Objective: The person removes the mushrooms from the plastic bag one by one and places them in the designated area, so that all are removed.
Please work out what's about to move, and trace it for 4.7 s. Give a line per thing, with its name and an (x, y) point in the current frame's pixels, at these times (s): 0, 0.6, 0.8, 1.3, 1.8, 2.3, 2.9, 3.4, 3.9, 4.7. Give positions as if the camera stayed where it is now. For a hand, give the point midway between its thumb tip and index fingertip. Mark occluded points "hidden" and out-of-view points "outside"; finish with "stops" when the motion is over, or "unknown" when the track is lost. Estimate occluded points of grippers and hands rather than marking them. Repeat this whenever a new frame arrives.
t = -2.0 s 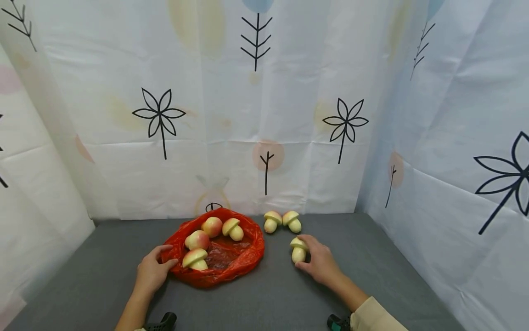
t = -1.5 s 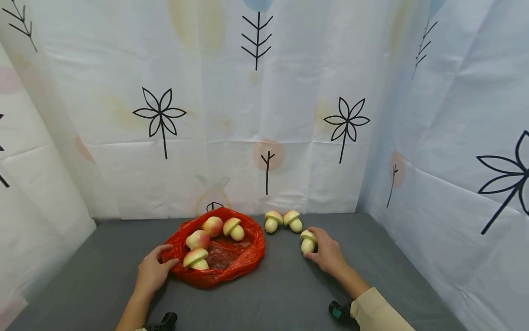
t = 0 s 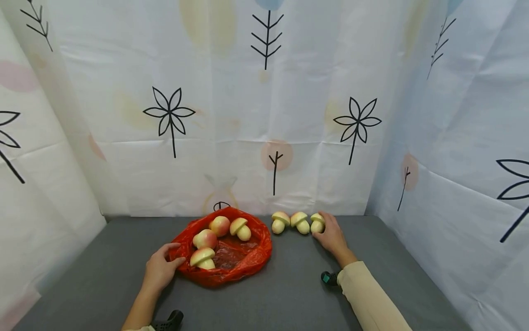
right hand: (316, 223) (316, 222) (316, 223) (318, 219) (311, 211) (294, 208) (275, 212) (261, 217) (246, 223) (240, 234)

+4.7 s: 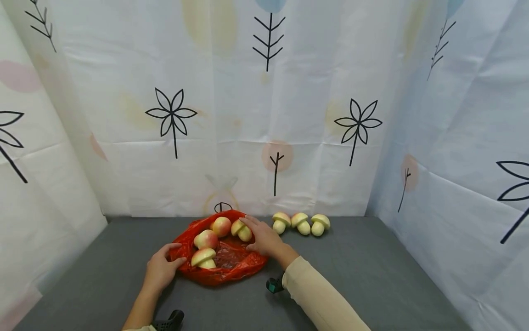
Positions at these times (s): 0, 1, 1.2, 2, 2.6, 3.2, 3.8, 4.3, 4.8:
toy mushroom: (241, 230) (240, 237) (240, 239) (240, 239) (240, 234) (249, 229) (270, 227) (290, 224) (302, 221)
right hand: (241, 234) (238, 239) (236, 241) (236, 242) (238, 236) (246, 230) (268, 230) (287, 227) (300, 225)

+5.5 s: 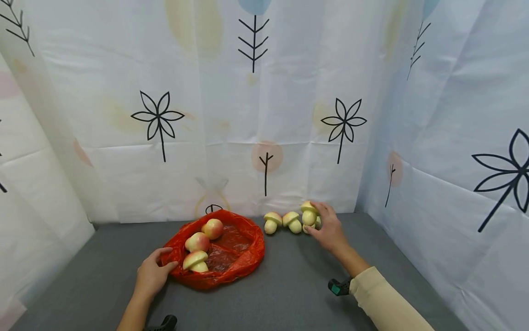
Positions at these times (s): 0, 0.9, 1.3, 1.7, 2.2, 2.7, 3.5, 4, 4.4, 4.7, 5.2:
toy mushroom: (309, 213) (325, 217) (329, 220) stops
right hand: (307, 216) (324, 220) (328, 222) stops

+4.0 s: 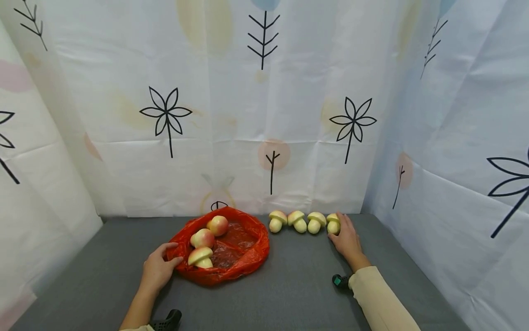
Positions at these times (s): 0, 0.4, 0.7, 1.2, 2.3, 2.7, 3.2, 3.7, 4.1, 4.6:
right hand: (334, 224) (334, 224) (335, 224) (334, 223) (333, 224) (335, 225) (338, 224) (330, 220) (315, 220) (291, 225)

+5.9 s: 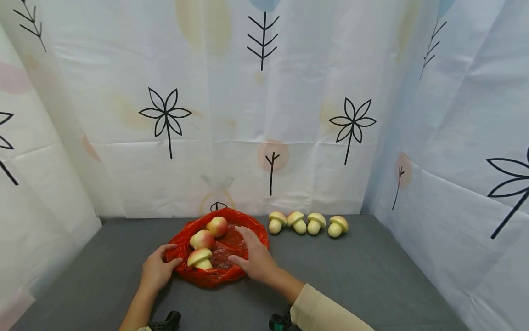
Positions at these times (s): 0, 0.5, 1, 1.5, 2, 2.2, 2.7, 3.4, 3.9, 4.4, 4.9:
toy mushroom: (200, 258) (200, 258) (200, 258) (200, 258) (200, 263) (200, 264) (200, 265) (206, 258) (215, 249) (235, 243) (258, 236)
right hand: (230, 244) (215, 249) (212, 250) (208, 255) (199, 266) (198, 266) (197, 269) (203, 260) (214, 252) (233, 245) (256, 239)

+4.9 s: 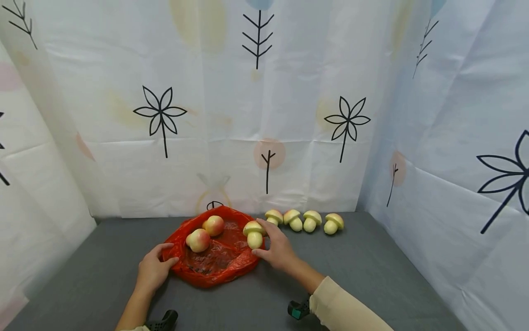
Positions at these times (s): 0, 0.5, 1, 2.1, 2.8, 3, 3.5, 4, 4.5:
toy mushroom: (255, 234) (274, 238) (281, 238) stops
right hand: (253, 237) (274, 239) (281, 241) (285, 239) (284, 240) (284, 240) (276, 239) (261, 238) (247, 236)

